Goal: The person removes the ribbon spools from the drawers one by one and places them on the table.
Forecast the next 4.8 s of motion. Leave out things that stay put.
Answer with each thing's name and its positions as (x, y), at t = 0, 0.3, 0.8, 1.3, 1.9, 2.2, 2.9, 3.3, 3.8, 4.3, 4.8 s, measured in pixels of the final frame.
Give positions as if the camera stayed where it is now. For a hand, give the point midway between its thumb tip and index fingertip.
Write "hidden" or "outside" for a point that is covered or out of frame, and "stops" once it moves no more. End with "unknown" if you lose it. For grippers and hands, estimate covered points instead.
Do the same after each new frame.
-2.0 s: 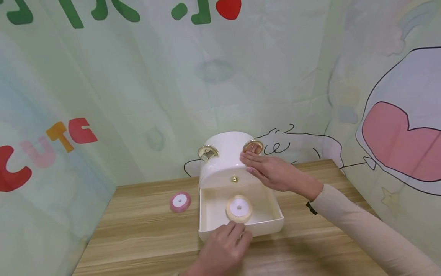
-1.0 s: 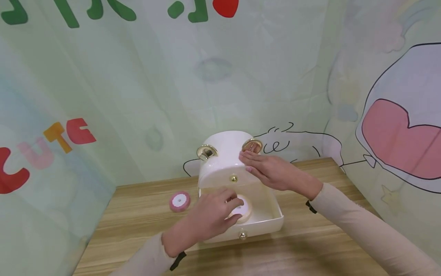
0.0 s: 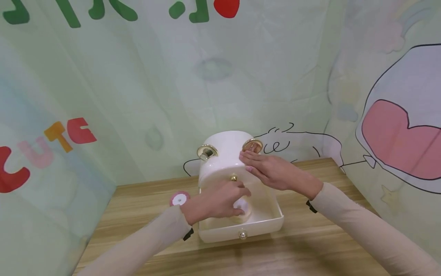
cream ribbon spool: (241, 208) (243, 208) (245, 208) (245, 208) (245, 209) (245, 211) (245, 212) (245, 212) (239, 208) (229, 203) (213, 199)
left hand: (238, 204) (239, 207) (240, 210) (238, 212) (236, 212) (236, 212) (235, 214) (236, 213) (230, 210) (222, 204) (207, 200)

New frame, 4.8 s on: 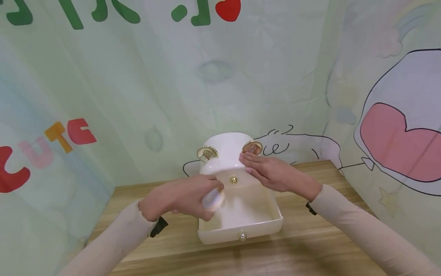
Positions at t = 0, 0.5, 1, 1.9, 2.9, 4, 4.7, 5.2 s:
cream ribbon spool: (214, 199) (197, 194) (171, 192) (158, 196) (155, 204) (156, 205) (151, 207) (151, 207)
left hand: (208, 201) (191, 196) (171, 195) (156, 195) (152, 201) (154, 202) (151, 193) (161, 191)

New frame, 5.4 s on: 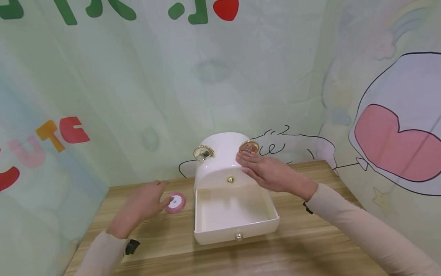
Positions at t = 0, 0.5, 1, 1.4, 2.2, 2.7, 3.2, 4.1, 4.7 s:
white rectangular middle drawer: (236, 215) (236, 215) (236, 215) (236, 215) (236, 216) (236, 216) (236, 215) (236, 210) (232, 203)
left hand: (164, 190) (184, 202) (209, 230) (228, 244) (232, 238) (233, 238) (232, 236) (233, 225) (225, 211)

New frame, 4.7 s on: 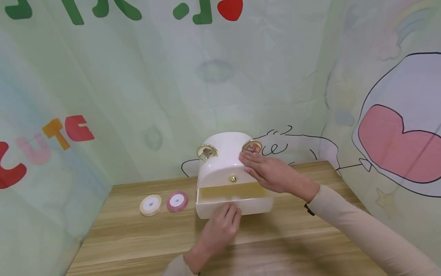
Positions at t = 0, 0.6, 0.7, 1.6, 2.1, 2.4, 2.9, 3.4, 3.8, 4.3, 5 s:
white rectangular middle drawer: (234, 202) (233, 197) (233, 196) stops
left hand: (228, 210) (226, 202) (226, 201) (227, 193) (226, 193) (225, 193) (229, 204) (232, 211) (231, 207) stops

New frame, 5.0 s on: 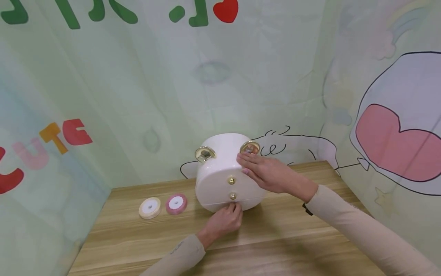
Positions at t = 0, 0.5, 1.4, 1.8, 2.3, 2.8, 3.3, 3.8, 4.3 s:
white curved bottom drawer: (233, 206) (233, 207) (235, 216) (237, 219) (237, 221) stops
left hand: (230, 207) (230, 211) (232, 230) (234, 238) (234, 242) (237, 246) (237, 247) (238, 245) (237, 234)

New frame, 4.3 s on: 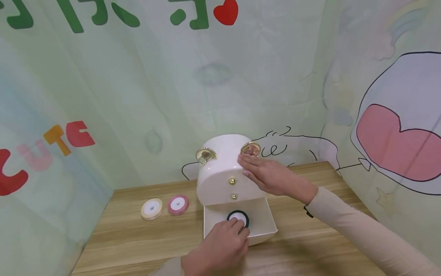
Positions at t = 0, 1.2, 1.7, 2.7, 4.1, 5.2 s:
dark green ribbon spool: (238, 220) (240, 224) (240, 224) (233, 222) (174, 220) (163, 232)
left hand: (238, 234) (234, 224) (233, 224) (227, 223) (172, 221) (161, 231)

